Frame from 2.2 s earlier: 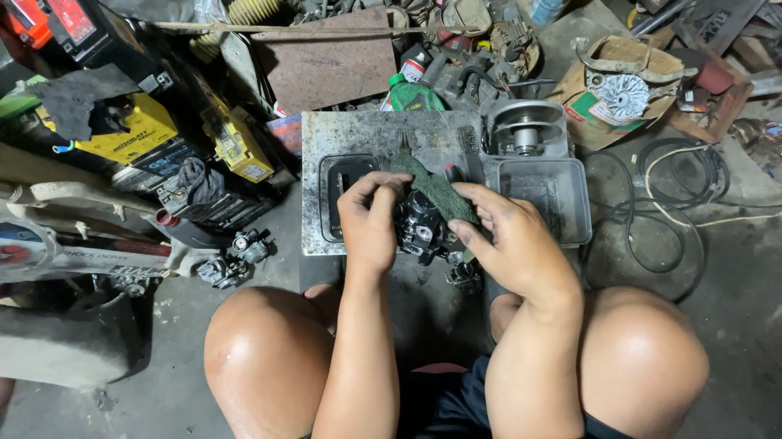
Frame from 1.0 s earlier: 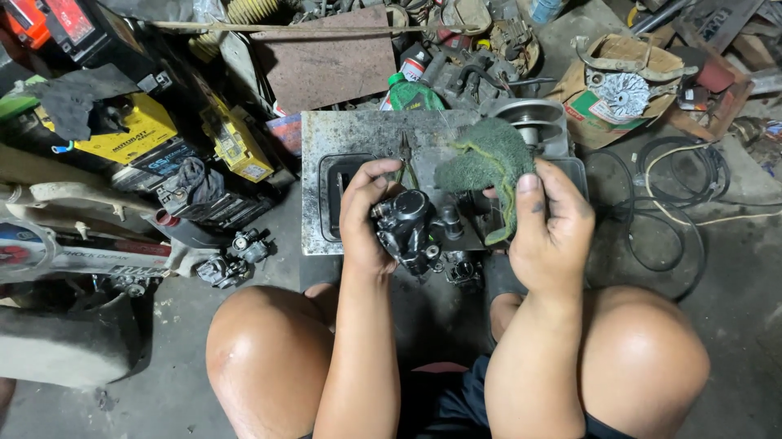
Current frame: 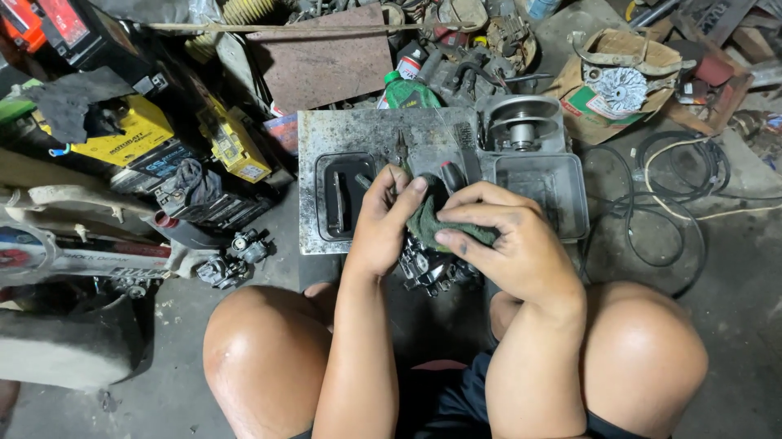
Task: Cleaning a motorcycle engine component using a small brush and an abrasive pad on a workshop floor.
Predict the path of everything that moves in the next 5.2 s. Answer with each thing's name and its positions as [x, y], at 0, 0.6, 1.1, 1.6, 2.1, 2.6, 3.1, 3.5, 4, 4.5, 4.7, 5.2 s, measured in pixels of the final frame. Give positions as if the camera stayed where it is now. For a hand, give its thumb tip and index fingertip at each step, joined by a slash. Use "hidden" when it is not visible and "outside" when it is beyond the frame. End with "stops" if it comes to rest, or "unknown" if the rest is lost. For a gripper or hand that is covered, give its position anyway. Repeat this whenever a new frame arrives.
black and silver carburetor: [426, 261] [433, 257] [428, 246] [431, 247] [433, 249] [432, 247] [441, 202] [421, 207] [436, 203] [438, 200] [437, 198] [423, 197]
green abrasive pad: [437, 219] [466, 207] [475, 190] [482, 192] [482, 201] [466, 226] [476, 202] [460, 211] [471, 233] [466, 240] [472, 233] [458, 215]
left hand: [421, 182]/[407, 198] [425, 188]/[417, 197] [410, 177]/[408, 190] [414, 180]/[412, 197] [420, 183]/[412, 198] [426, 180]/[419, 198] [425, 170]/[433, 170] [395, 169]/[410, 171] [412, 175]/[419, 176] [414, 178]/[419, 177] [411, 175]/[418, 175] [397, 173]/[409, 172]
right hand: [446, 234]/[438, 222] [464, 214]/[461, 195] [459, 211]/[481, 167] [488, 173]/[493, 161] [455, 200]/[452, 179] [438, 261]/[446, 207] [437, 220]/[464, 164] [466, 198]/[458, 181] [452, 208]/[471, 191] [463, 199]/[466, 188] [473, 184]/[477, 175] [455, 206]/[453, 177]

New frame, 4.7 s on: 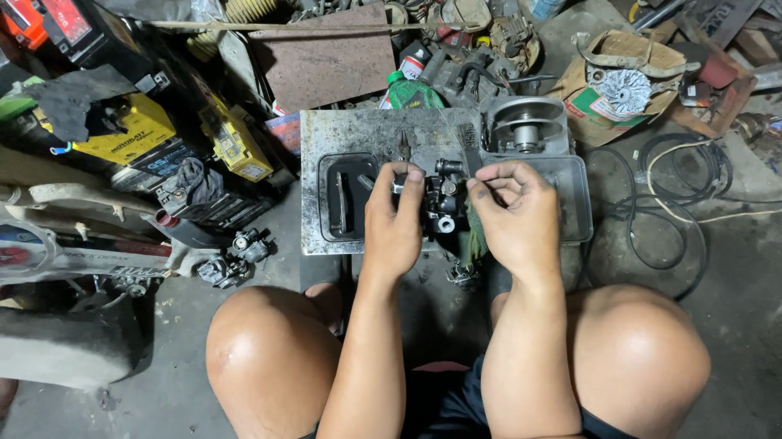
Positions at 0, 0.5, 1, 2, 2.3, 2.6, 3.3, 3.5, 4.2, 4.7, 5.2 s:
black and silver carburetor: [440, 199] [425, 198] [435, 199] [433, 203] [429, 200] [432, 201] [435, 203] [435, 201] [448, 205] [445, 202] [454, 207]
green abrasive pad: [474, 234] [460, 216] [465, 210] [464, 220] [459, 228] [463, 216] [455, 230] [459, 224] [459, 185] [456, 176] [469, 189]
left hand: [414, 176]/[420, 176] [400, 174]/[412, 173] [409, 175]/[417, 175] [403, 175]/[410, 177] [400, 173]/[410, 177] [402, 176]/[409, 177] [409, 176]/[410, 178] [409, 175]/[414, 176] [431, 180]/[429, 175] [423, 179]/[425, 170] [434, 177]/[442, 183]
right hand: [476, 186]/[480, 177] [458, 207]/[456, 178] [452, 205]/[457, 189] [453, 207]/[444, 200] [464, 202]/[460, 196] [456, 207]/[442, 205] [459, 213]/[444, 200] [478, 207]/[462, 191] [458, 194]/[467, 179] [458, 191]/[452, 178] [466, 207]/[461, 188]

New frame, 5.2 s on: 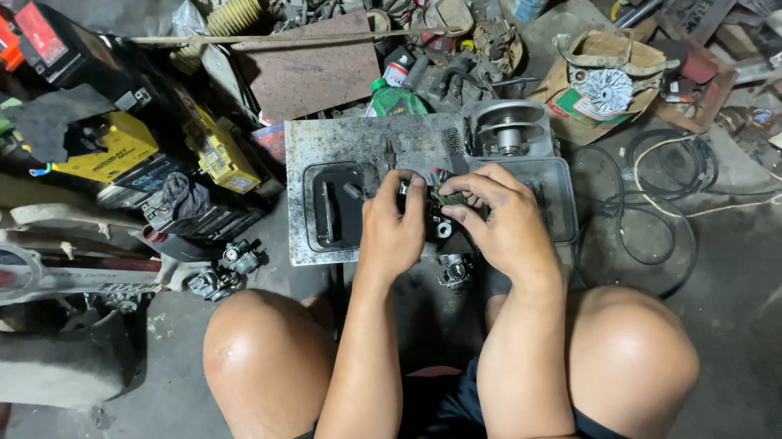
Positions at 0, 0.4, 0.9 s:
black and silver carburetor: [436, 211] [456, 208] [446, 190]
green abrasive pad: [451, 193] [471, 190] [488, 186]
left hand: [414, 183]/[423, 187] [432, 178]/[443, 185] [414, 173]/[433, 168]
right hand: [449, 211]/[443, 192] [460, 195]/[461, 182] [490, 181]/[496, 171]

